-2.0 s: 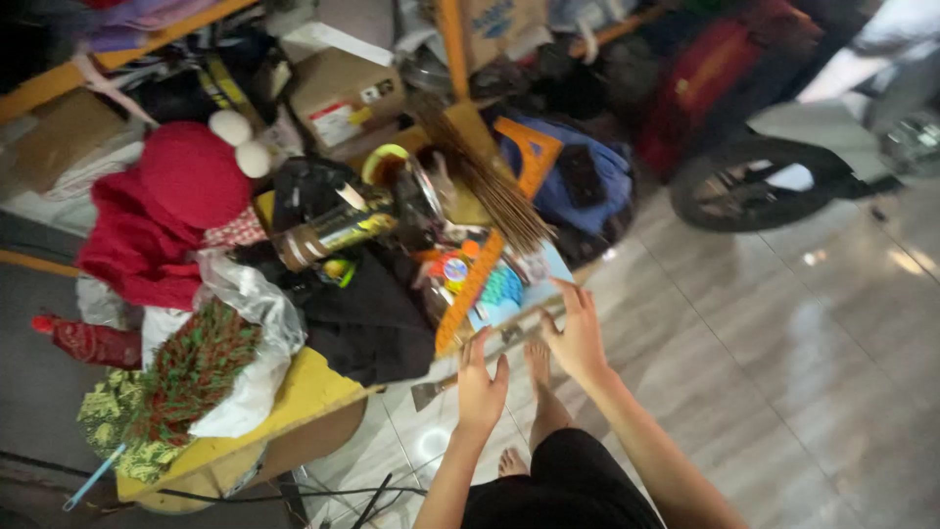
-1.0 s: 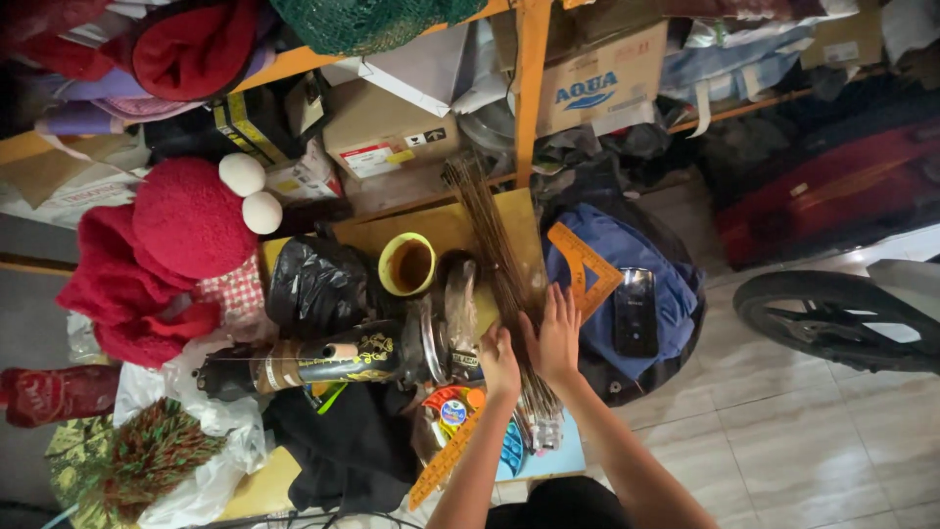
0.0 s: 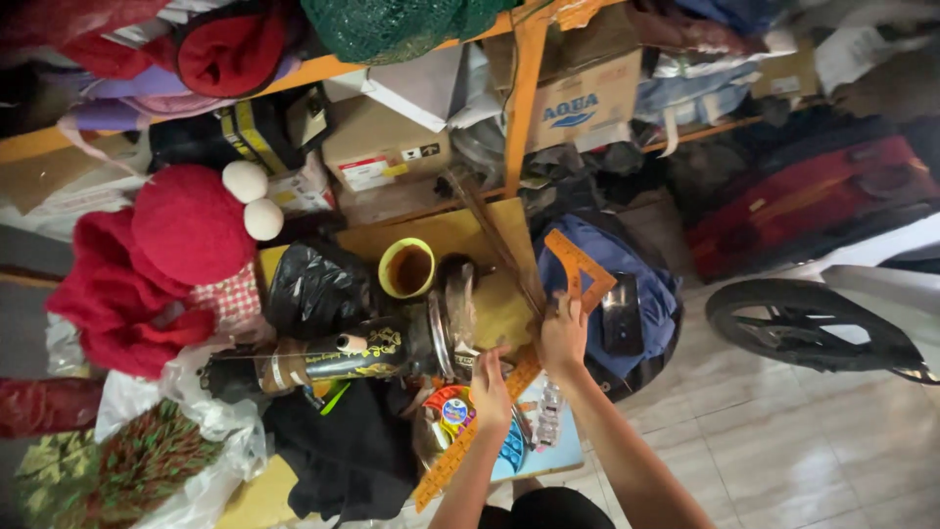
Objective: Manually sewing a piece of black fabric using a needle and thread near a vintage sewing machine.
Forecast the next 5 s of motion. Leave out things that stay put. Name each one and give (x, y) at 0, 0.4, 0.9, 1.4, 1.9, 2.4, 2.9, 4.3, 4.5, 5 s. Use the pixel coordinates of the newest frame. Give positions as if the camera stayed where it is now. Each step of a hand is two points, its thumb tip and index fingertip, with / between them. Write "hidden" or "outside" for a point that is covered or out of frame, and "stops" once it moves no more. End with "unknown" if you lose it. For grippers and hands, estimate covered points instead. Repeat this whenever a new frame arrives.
bundle of thin brown sticks: (502, 250) (508, 254) (508, 254) (590, 225) (590, 260) (589, 315) (577, 301) (551, 335) (561, 275) (597, 300)
orange L-shaped tailor's ruler: (521, 375) (529, 364) (532, 362) (537, 351) (509, 340) (513, 332) (504, 358) stops
left hand: (491, 353)/(506, 350) (531, 403)/(535, 375) (511, 399)/(513, 365) (514, 397)/(512, 362) (491, 376)/(488, 346) (486, 378)/(478, 341) (603, 377)/(600, 338) (576, 363)/(568, 362) (584, 369)/(568, 363) (586, 432)/(579, 428)
right hand: (530, 325)/(550, 302) (541, 322)/(553, 319) (542, 319)/(554, 316) (568, 284)/(568, 286) (567, 347)/(567, 347) (556, 384)/(558, 387) (552, 404)/(551, 383) (522, 367)/(530, 339) (525, 373)/(539, 346) (555, 434)/(555, 419)

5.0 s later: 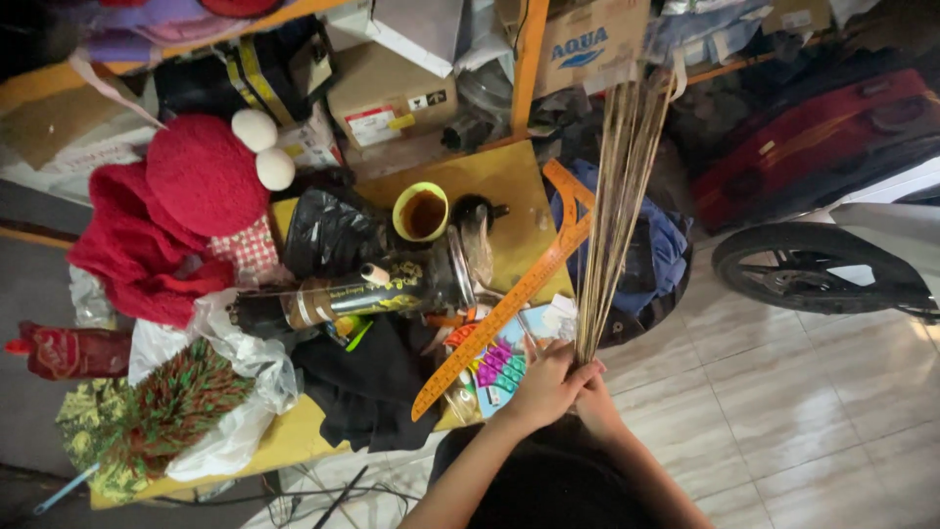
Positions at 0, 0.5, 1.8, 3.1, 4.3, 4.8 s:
bundle of thin brown sticks: (609, 235) (418, 211) (177, 300) (94, 436) hidden hidden
flat green and black packet: (350, 331) (350, 331) (350, 331) (333, 359) (633, 229) (617, 33)
left hand: (597, 366)/(590, 364) (460, 308)/(470, 317) (272, 403)/(296, 421) (185, 508)/(211, 519) unknown
right hand: (564, 377)/(563, 364) (560, 372)/(560, 359) (501, 354)/(499, 343) (380, 360)/(389, 345) (640, 277)/(635, 273) (619, 88)/(621, 89)

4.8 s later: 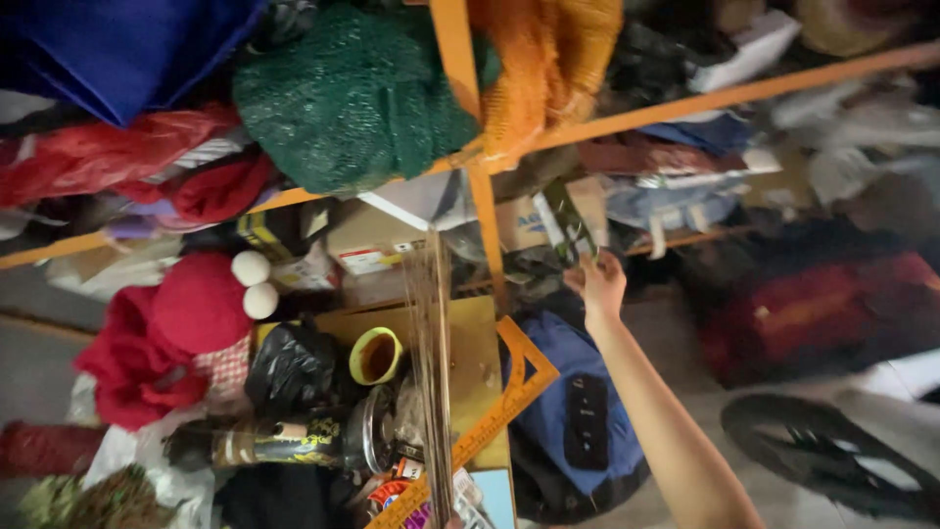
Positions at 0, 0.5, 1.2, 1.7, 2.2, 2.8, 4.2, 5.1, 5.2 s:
bundle of thin brown sticks: hidden (453, 407) (511, 425) (561, 405) (573, 407) (779, 509) (763, 229) (764, 132) (759, 129)
flat green and black packet: (564, 223) (547, 187) (539, 211) stops
right hand: (584, 256)/(588, 255) (562, 200)/(568, 194) (518, 454)/(492, 446) (555, 401)/(564, 420) (580, 434)/(554, 444) (714, 474)/(688, 473) (822, 245)/(829, 235) (779, 141)/(775, 126) (776, 145)/(771, 130)

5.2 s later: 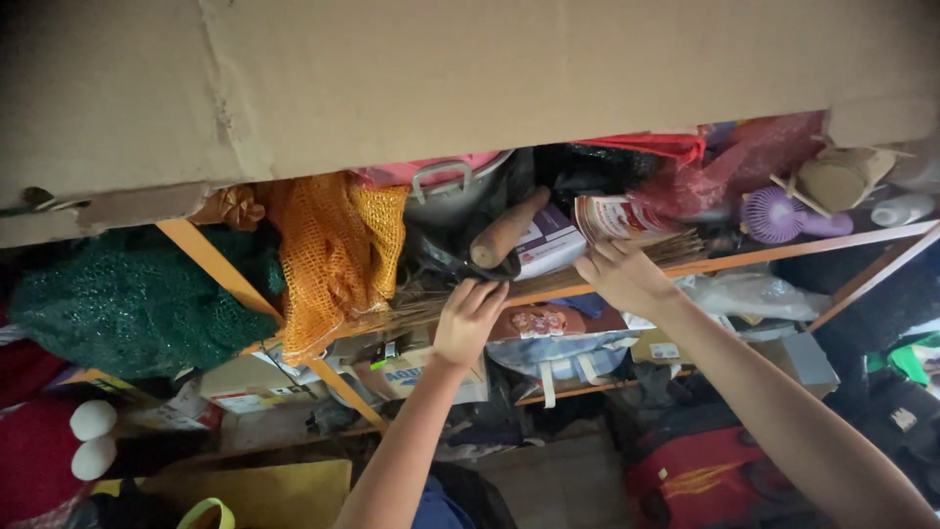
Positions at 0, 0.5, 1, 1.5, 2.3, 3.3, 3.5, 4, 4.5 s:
bundle of thin brown sticks: (529, 285) (526, 284) (524, 276) (522, 275) (527, 274) (462, 294) (462, 294) (462, 294) hidden
left hand: (504, 302)/(504, 283) (499, 291)/(497, 281) (498, 292)/(492, 278) (499, 284)/(492, 276) (495, 293)/(493, 277) (486, 390)/(488, 352) (442, 520)/(454, 488) unknown
right hand: (596, 272)/(589, 259) (594, 274)/(585, 259) (603, 280)/(570, 264) (582, 291)/(567, 263) (598, 268)/(569, 257) (592, 310)/(609, 271) (561, 422)/(570, 389) outside outside

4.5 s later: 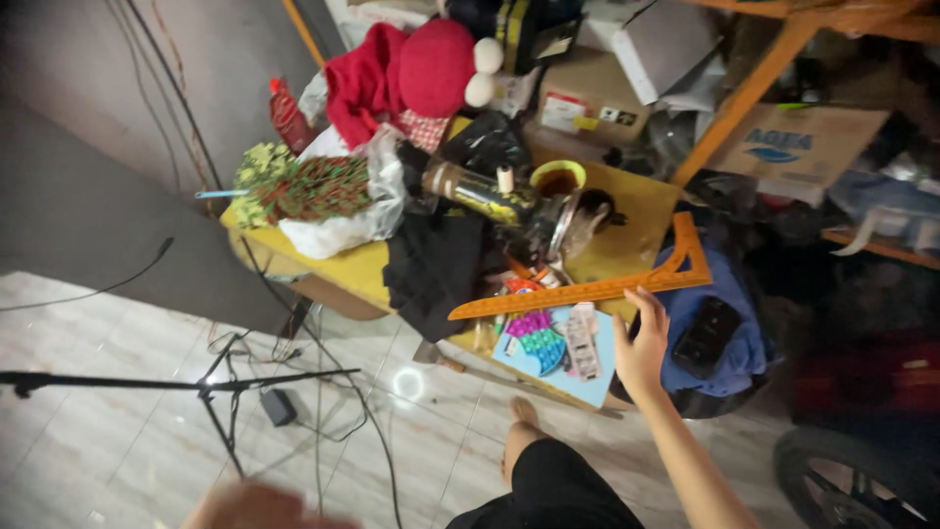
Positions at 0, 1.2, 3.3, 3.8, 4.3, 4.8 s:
orange L-shaped tailor's ruler: (595, 291) (610, 298) (674, 114) (676, 101) stops
black mug with plastic wrapper inside: (593, 209) (593, 209) (593, 209) (593, 209) (654, 253) (704, 305)
left hand: outside/(259, 505) (511, 345)/(500, 326) unknown
right hand: (615, 317)/(629, 294) (576, 331)/(591, 330) (676, 146)/(684, 146) (626, 242)/(628, 248) (662, 304)/(643, 310) (695, 376)/(670, 378)

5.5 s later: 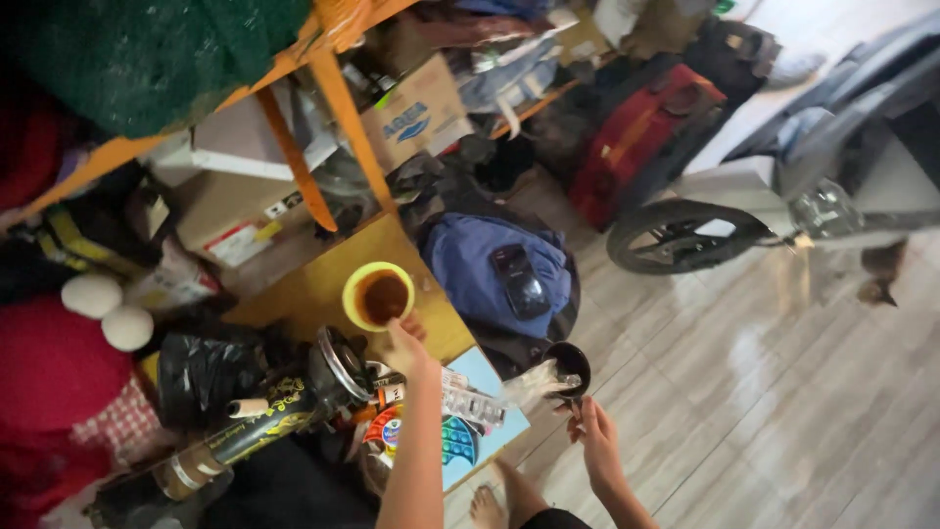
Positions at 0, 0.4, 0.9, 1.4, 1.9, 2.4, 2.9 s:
yellow mug of tea: (379, 295) (521, 345) (606, 298) (622, 201) (636, 114) (596, 109) (594, 112)
black mug with plastic wrapper inside: (562, 370) (631, 390) (732, 314) (793, 164) (738, 95) (669, 84) (657, 69)
left hand: (394, 319)/(399, 318) (512, 375)/(524, 394) (593, 318)/(596, 337) (611, 215)/(613, 229) (627, 118)/(627, 131) (590, 110)/(592, 117) (592, 114)/(596, 124)
right hand: (591, 397)/(569, 405) (657, 422)/(624, 421) (745, 348)/(711, 348) (802, 198)/(768, 206) (748, 118)/(724, 128) (674, 100)/(659, 109) (657, 84)/(647, 91)

